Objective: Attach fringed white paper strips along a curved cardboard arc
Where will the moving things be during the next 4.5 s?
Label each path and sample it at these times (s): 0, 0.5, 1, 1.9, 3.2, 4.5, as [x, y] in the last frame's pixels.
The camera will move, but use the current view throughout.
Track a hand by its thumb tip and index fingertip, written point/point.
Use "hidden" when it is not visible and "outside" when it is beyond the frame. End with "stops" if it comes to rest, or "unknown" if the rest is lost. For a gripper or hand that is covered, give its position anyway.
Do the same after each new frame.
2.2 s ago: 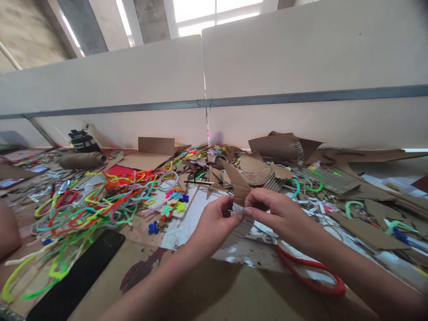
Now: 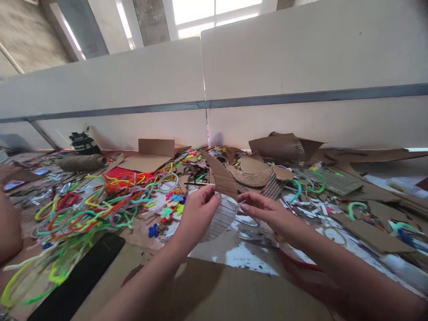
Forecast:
curved cardboard arc with white strips: [225, 203] [226, 203] [225, 203] [226, 205] [235, 207] [238, 217]
thin roll of white tape: [248, 217] [249, 223] [250, 221] [253, 224] [257, 223] [262, 230]
left hand: [223, 195]/[224, 201] [223, 196]/[222, 203] [222, 195]/[219, 202] [221, 195]/[223, 202] [231, 198]/[234, 202] [241, 206]/[241, 201]
right hand: [238, 204]/[236, 204] [245, 202]/[244, 202] [246, 202]/[245, 204] [247, 202]/[248, 204] [246, 204]/[248, 208] [247, 212]/[245, 216]

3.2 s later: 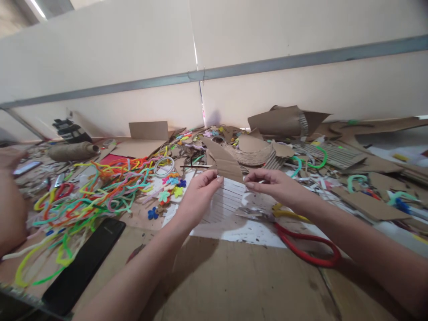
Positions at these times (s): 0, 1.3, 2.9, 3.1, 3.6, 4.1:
curved cardboard arc with white strips: [231, 187] [234, 197] [212, 206] [214, 207] [220, 212] [231, 220]
red and yellow scissors: [288, 225] [288, 225] [296, 214] [286, 216] [278, 219] [275, 218]
thin roll of white tape: [254, 202] [259, 208] [238, 194] [238, 192] [242, 195] [245, 193]
left hand: [227, 179]/[230, 182] [237, 185]/[238, 181] [211, 183]/[208, 182] [213, 184]/[207, 184] [216, 186]/[209, 185] [225, 190]/[219, 186]
right hand: [243, 184]/[245, 188] [243, 192]/[241, 195] [308, 226]/[280, 206] [300, 227]/[268, 213] [307, 220]/[263, 220] [272, 224]/[255, 216]

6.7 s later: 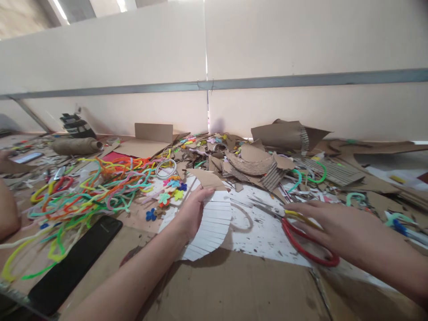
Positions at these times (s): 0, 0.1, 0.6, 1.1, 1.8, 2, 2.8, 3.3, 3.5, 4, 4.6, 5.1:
curved cardboard arc with white strips: [216, 214] [219, 217] [222, 218] [225, 219] [221, 211] [229, 211] [238, 200] [239, 200] [239, 195] [233, 194] [232, 207] [233, 205]
red and yellow scissors: [293, 221] [292, 223] [313, 223] stops
thin roll of white tape: [239, 217] [242, 222] hidden hidden [261, 216] [263, 218] [260, 229] [259, 230] [259, 230] [258, 228] [267, 222] [268, 221]
left hand: [216, 191]/[218, 188] [219, 194]/[220, 190] [225, 198]/[225, 189] [227, 200]/[228, 191] [226, 197]/[225, 189] [228, 210]/[234, 196] [242, 209]/[240, 216] [242, 209]/[240, 215] [240, 205]/[239, 216] [231, 199]/[228, 214] [229, 196]/[229, 211] [229, 194]/[225, 209]
right hand: [295, 219]/[283, 209] [285, 217]/[269, 206] [246, 215]/[242, 207] [247, 214]/[241, 207] [258, 202]/[259, 209] [254, 203]/[257, 210] [245, 200]/[245, 206] [245, 201]/[246, 207] [244, 201]/[245, 206] [243, 203]/[238, 201] [250, 201]/[249, 202] [248, 200]/[250, 204]

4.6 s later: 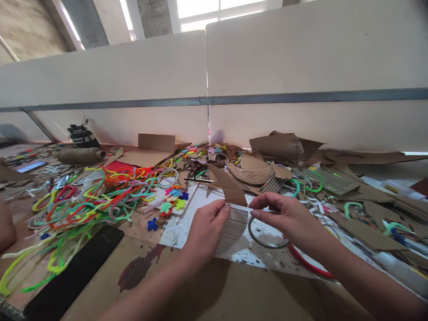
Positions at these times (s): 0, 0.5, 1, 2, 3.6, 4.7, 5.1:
curved cardboard arc with white strips: [234, 216] [234, 213] [235, 214] [235, 216] [200, 221] [207, 231] [206, 231]
red and yellow scissors: [301, 251] [301, 251] [301, 251] [301, 251] [295, 233] [285, 241] [274, 240]
thin roll of white tape: [268, 230] [269, 230] [270, 230] [270, 234] [247, 212] [235, 216] [230, 215]
left hand: [231, 204]/[231, 220] [231, 203]/[227, 218] [231, 202]/[228, 216] [230, 204]/[231, 215] [206, 196]/[195, 197] [209, 201]/[199, 202] [204, 199]/[198, 199]
right hand: [251, 210]/[250, 211] [249, 208]/[251, 213] [250, 208]/[252, 214] [249, 212]/[253, 217] [272, 216]/[260, 205] [301, 254]/[274, 228] unknown

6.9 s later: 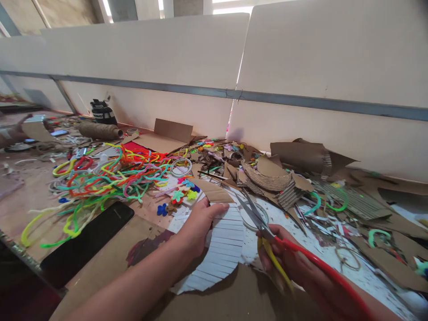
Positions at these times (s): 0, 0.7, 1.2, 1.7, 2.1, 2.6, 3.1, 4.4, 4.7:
curved cardboard arc with white strips: [226, 234] [225, 233] [228, 232] [226, 227] [221, 220] [231, 227] stops
red and yellow scissors: [276, 243] [309, 233] [321, 247] stops
short white paper strip: hidden hidden hidden [234, 207] [251, 212] [236, 207] stops
left hand: [229, 206]/[227, 201] [228, 208]/[223, 204] [234, 210]/[231, 202] [228, 209]/[225, 203] [228, 214]/[231, 205] [238, 216]/[243, 211] [240, 215]/[243, 208] [236, 215]/[239, 211] [235, 215]/[236, 213]
right hand: [281, 244]/[255, 240] [305, 240]/[297, 221] [251, 210]/[237, 203] [248, 212]/[249, 216] [256, 209]/[259, 216] [249, 210]/[249, 215] stops

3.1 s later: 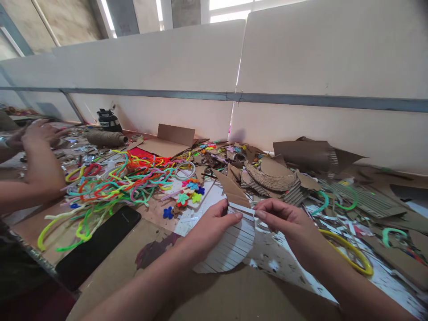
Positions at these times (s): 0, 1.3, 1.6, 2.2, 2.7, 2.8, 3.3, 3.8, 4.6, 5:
left hand: [245, 216]/[248, 209] [241, 216]/[244, 212] [240, 215]/[241, 214] [242, 216]/[245, 213] [244, 214]/[246, 209] [244, 214]/[246, 210] [243, 214]/[245, 210] [243, 214]/[245, 214] [243, 216]/[245, 213] [239, 207]/[238, 217]

